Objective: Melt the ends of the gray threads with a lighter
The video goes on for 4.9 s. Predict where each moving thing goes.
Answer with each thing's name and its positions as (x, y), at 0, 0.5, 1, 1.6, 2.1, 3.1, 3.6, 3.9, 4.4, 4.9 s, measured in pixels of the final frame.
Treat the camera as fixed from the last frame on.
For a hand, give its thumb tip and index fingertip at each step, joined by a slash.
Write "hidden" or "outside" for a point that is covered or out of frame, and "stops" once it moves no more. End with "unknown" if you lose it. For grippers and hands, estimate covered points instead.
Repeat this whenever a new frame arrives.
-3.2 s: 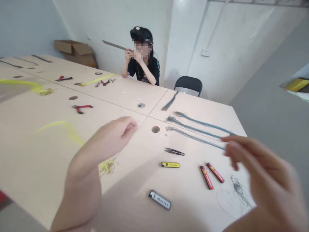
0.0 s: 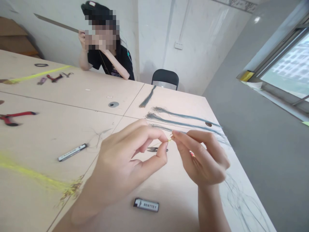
black thread snips: (155, 150) (155, 150) (155, 150) (155, 150) (155, 150) (158, 137) (174, 132) (176, 134) (175, 136) (179, 134)
thin yellow thread with gold hook: (170, 139) (172, 141) (174, 139) (173, 134) (166, 131) (153, 116) (167, 121) (170, 122) stops
left hand: (156, 141)/(164, 144) (159, 145)/(167, 147) (163, 142)/(171, 145) (165, 135)/(167, 140) (168, 133)/(163, 139) (152, 112)/(151, 116) (164, 119)/(163, 123) (167, 121)/(166, 124) (167, 122)/(167, 126) (169, 123)/(168, 127)
right hand: (181, 134)/(174, 137) (183, 136)/(175, 136) (176, 139)/(173, 134) (179, 133)/(176, 132) (171, 136)/(168, 129) (155, 132)/(155, 135) (173, 121)/(167, 129) (173, 123)/(172, 140) (173, 125)/(170, 138) (179, 121)/(177, 133)

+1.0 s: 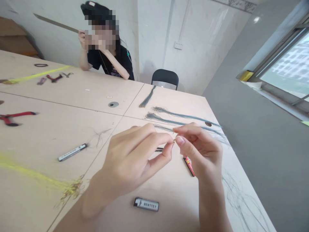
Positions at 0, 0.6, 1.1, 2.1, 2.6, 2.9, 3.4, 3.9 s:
black thread snips: (159, 150) (159, 150) (159, 150) (158, 137) (174, 131) (176, 134) (175, 136) (179, 133)
thin yellow thread with gold hook: (174, 139) (173, 133) (166, 131) (153, 116) (167, 121) (170, 122) stops
left hand: (163, 142)/(171, 145) (165, 134)/(167, 139) (168, 133)/(163, 139) (152, 112)/(151, 116) (164, 119)/(163, 123) (167, 120)/(166, 124) (167, 122)/(167, 126) (169, 123)/(168, 127)
right hand: (176, 139)/(173, 134) (179, 133)/(176, 131) (171, 136)/(168, 129) (155, 132)/(155, 135) (173, 121)/(167, 129) (173, 123)/(172, 139) (173, 125)/(170, 137) (179, 121)/(177, 133)

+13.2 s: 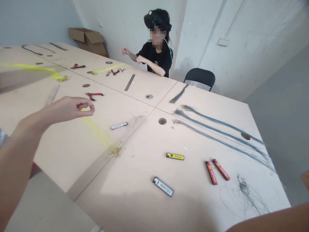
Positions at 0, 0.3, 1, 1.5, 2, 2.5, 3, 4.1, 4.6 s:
black thread snips: hidden (274, 143) (138, 143) (155, 140) (217, 140) outside (256, 134) (237, 129) (237, 129)
thin yellow thread with gold hook: hidden hidden (128, 140) (131, 133) (181, 127) (281, 132) (219, 129) (211, 127) (210, 126)
left hand: (93, 107)/(91, 113) (101, 116)/(98, 117) (123, 141)/(122, 142) (107, 134)/(104, 140) (99, 132)/(96, 137) (99, 119)/(94, 121) (209, 127)/(206, 130) (205, 123)/(200, 128) (206, 122)/(203, 125)

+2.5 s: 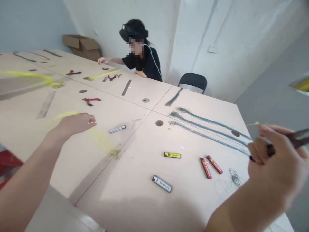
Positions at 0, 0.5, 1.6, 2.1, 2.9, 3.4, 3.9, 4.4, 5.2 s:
black thread snips: (292, 140) (236, 128) (221, 125) (221, 125) (224, 122) (226, 123) (227, 121) (209, 123) (210, 127)
thin yellow thread with gold hook: (252, 124) (207, 126) (201, 124) (200, 123) (203, 118) (202, 121) (203, 116) (199, 113) (204, 115)
left hand: (99, 123)/(94, 125) (199, 124)/(197, 127) (196, 121)/(192, 125) (196, 120)/(194, 123) (202, 119)/(202, 120) (200, 122)/(199, 125) (201, 118)/(198, 127) (196, 113)/(194, 123) (198, 118)/(196, 127)
right hand: (257, 126)/(263, 133) (215, 125)/(217, 131) (203, 125)/(205, 130) (201, 124)/(204, 130) (204, 117)/(203, 122) (203, 120)/(204, 123) (206, 114)/(205, 120) (212, 110)/(201, 125) (209, 114)/(207, 133)

